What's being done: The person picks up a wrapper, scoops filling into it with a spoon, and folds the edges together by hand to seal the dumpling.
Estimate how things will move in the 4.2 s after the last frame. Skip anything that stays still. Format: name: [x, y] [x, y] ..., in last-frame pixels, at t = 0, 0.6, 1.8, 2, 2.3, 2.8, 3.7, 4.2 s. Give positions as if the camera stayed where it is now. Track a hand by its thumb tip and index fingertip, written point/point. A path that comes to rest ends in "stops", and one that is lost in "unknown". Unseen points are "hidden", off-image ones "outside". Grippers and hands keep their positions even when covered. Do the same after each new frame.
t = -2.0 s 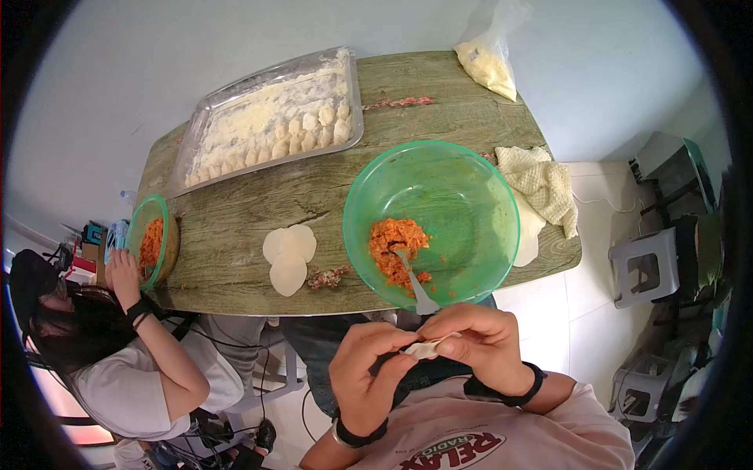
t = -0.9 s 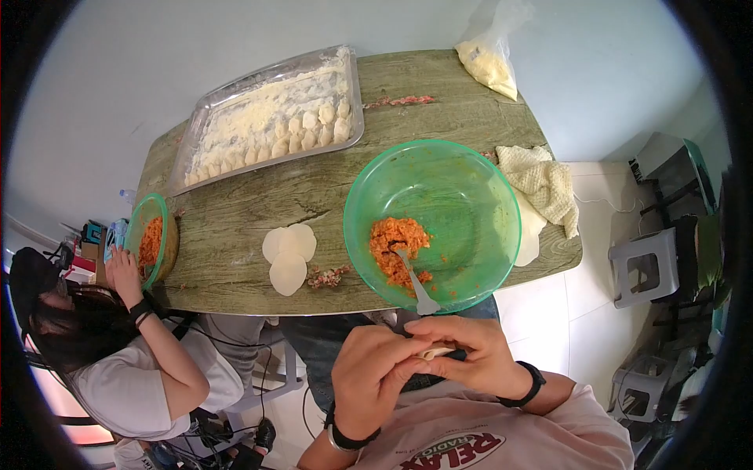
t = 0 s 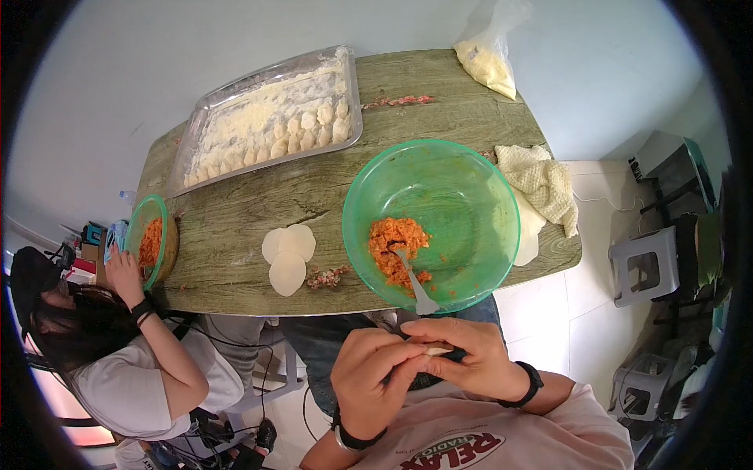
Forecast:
folded white dumpling: [435, 350] [433, 351] [423, 351] [421, 349] [421, 349] [419, 346] [409, 346] [410, 351]
left hand: [427, 359]/[417, 346] [434, 362]/[418, 349] [433, 361]/[419, 335] [428, 360]/[415, 337] [427, 360]/[416, 340] [422, 355]/[410, 334] [413, 359]/[403, 331] [425, 361]/[410, 339]
right hand: [420, 367]/[410, 325] [420, 365]/[411, 326] [437, 346]/[432, 336] [434, 343]/[433, 333] [437, 344]/[434, 339] [434, 338]/[434, 329] [433, 345]/[425, 331] [426, 347]/[428, 334]

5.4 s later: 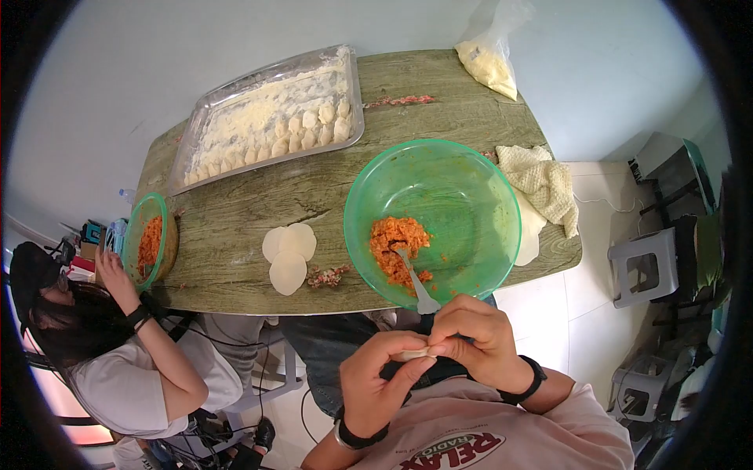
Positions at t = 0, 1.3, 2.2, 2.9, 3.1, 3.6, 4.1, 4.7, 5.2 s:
folded white dumpling: [413, 354] [424, 345] [411, 360] [398, 353] [382, 354] [392, 368] [399, 369] [396, 361] [430, 342]
left hand: [427, 360]/[418, 343] [403, 350]/[399, 341] [388, 353]/[414, 301] [374, 343]/[401, 310] [348, 339]/[397, 330] [365, 350]/[417, 334] [377, 343]/[427, 327] [378, 342]/[407, 336] [451, 346]/[416, 297]
right hand: [430, 351]/[434, 341] [431, 352]/[424, 332] [421, 364]/[404, 350] [418, 348]/[406, 330] [424, 341]/[415, 320] [396, 342]/[362, 328] [388, 342]/[370, 346] [395, 342]/[375, 332] [469, 284]/[387, 295]

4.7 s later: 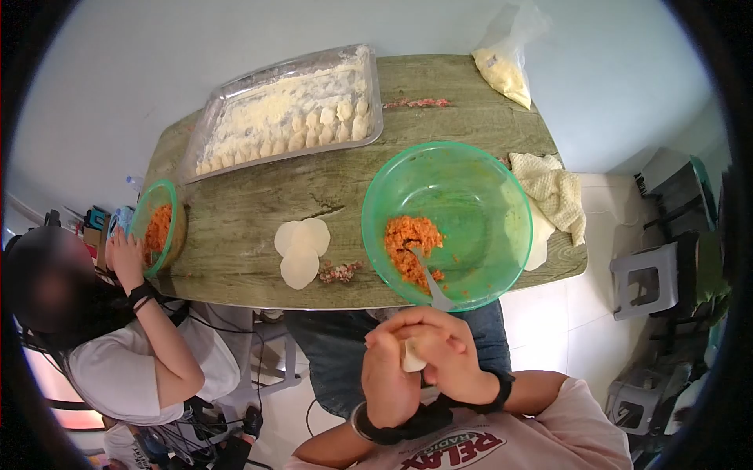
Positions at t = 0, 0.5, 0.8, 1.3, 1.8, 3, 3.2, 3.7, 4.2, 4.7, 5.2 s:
folded white dumpling: [412, 356] [446, 337] [466, 326] [314, 151] [282, 121] hidden hidden hidden hidden hidden hidden
round dumpling wrapper: [535, 253] [535, 253] [535, 253] [535, 253] [535, 253] [535, 253] [535, 253] [535, 253] [534, 252] [540, 242] [473, 327]
left hand: [395, 336]/[421, 332] [466, 341]/[435, 293] [467, 354]/[459, 318] [309, 158]/[308, 143] [283, 124]/[272, 123] [277, 116]/[280, 112] [307, 89]/[305, 79] [411, 318]/[412, 271] [404, 344]/[407, 335] [412, 349]/[418, 341] [424, 333]/[429, 316]
right hand: [413, 336]/[391, 326] [486, 281]/[405, 290] [517, 272]/[424, 267] [593, 246]/[587, 223] [575, 239]/[580, 223] [568, 238]/[570, 227] [561, 239]/[568, 228] [539, 264]/[555, 239] [539, 264]/[559, 242] [541, 254]/[547, 249] [515, 314]/[509, 273]

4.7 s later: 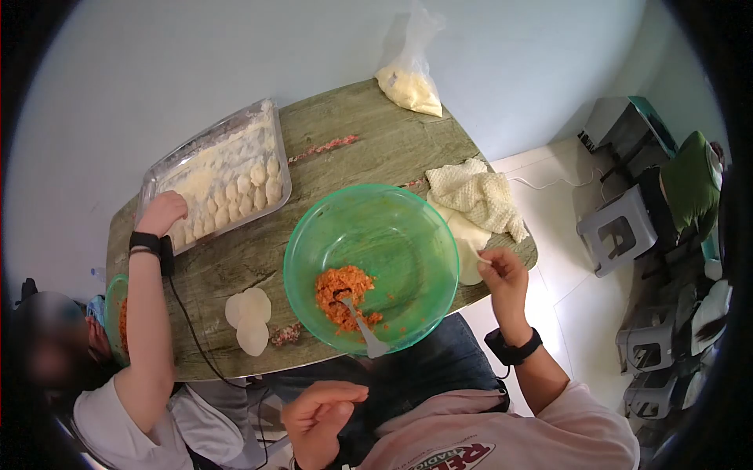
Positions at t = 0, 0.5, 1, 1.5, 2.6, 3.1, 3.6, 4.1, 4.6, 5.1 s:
round dumpling wrapper: [474, 254] [395, 374] [339, 380] [336, 381] [342, 373] [355, 355] [346, 352] [356, 345] [336, 354] [337, 355]
metal spoon: [364, 327] [364, 327] [356, 320] [358, 303] [410, 296] [392, 342] [399, 363] [404, 339] [401, 298] [422, 307]
left hand: [346, 401]/[352, 392] [352, 386]/[356, 369] [332, 382]/[330, 351] [311, 379]/[326, 354] [316, 374]/[335, 348] [307, 353]/[347, 326] [300, 354]/[337, 325] [318, 357]/[346, 325] [300, 367]/[323, 337] [298, 364]/[324, 338]
right hand: [478, 266]/[483, 259] [424, 362]/[408, 324] [393, 370]/[359, 357] [366, 323]/[349, 309] [426, 272]/[424, 288] [435, 360]/[424, 337] [444, 370]/[435, 353] [442, 338]/[434, 330] [419, 310]/[417, 300] [443, 280]/[437, 294]

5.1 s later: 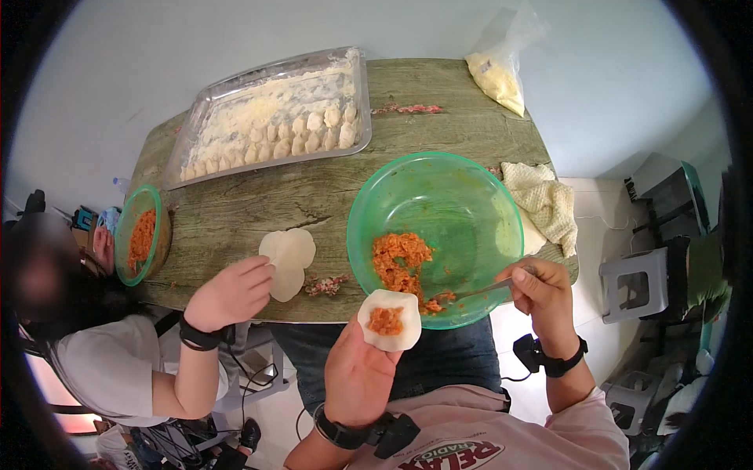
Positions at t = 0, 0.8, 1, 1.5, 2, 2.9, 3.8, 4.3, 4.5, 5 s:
round dumpling wrapper: [389, 321] [405, 333] [401, 334] [395, 333] [406, 330] [415, 335] [370, 336] [407, 341] [421, 344] [431, 349]
metal spoon: [479, 291] [475, 273] [466, 290] [487, 286] [487, 280] [471, 334] [414, 314] [443, 305] stops
left hand: [348, 322]/[379, 300] [354, 322]/[399, 311] [349, 322]/[396, 308] [348, 325]/[391, 308] [367, 324]/[402, 305] [383, 328]/[415, 305] [327, 342]/[360, 305] [359, 345]/[398, 307] [434, 371]/[414, 313] [438, 376]/[420, 325]
right hand: [517, 268]/[504, 282] [496, 281]/[493, 274] [488, 293]/[484, 284] [524, 259]/[509, 272] [539, 254]/[520, 264] [518, 363]/[512, 340] [425, 353]/[418, 325] [437, 362]/[426, 361] [443, 363]/[440, 354] [451, 371]/[452, 323]

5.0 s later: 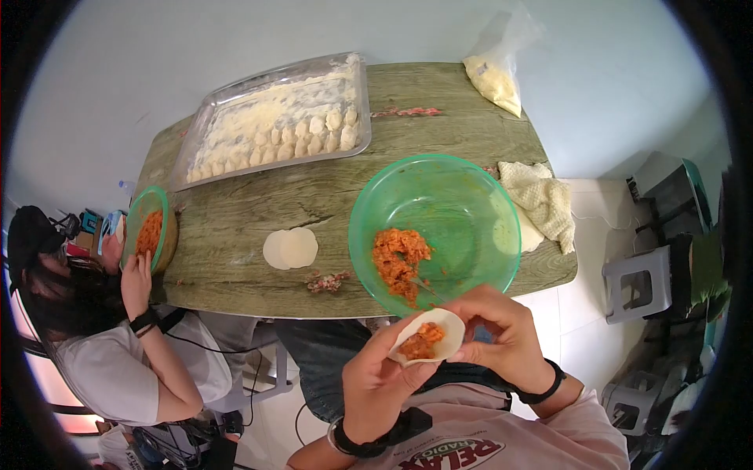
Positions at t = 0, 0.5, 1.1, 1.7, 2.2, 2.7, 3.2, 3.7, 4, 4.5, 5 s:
round dumpling wrapper: [427, 338] [429, 351] [423, 351] [425, 352] [426, 354] [425, 359] [425, 359] [424, 361] [427, 361] [424, 359] [437, 351]
left hand: [434, 366]/[416, 316] [437, 371]/[429, 331] [432, 370]/[426, 334] [432, 369]/[426, 336] [435, 369]/[430, 337] [437, 369]/[431, 340] [441, 369]/[431, 335] [442, 368]/[423, 330] [445, 368]/[427, 327] [436, 365]/[424, 334] [422, 363]/[405, 335]
right hand: [447, 359]/[446, 313] [457, 344]/[454, 330] [458, 343]/[458, 335] [457, 345]/[458, 330] [457, 347]/[457, 331] [455, 349]/[456, 337] [450, 355]/[455, 344] [446, 357]/[452, 348] [445, 357]/[448, 347] [445, 360]/[446, 344] [447, 370]/[436, 331]

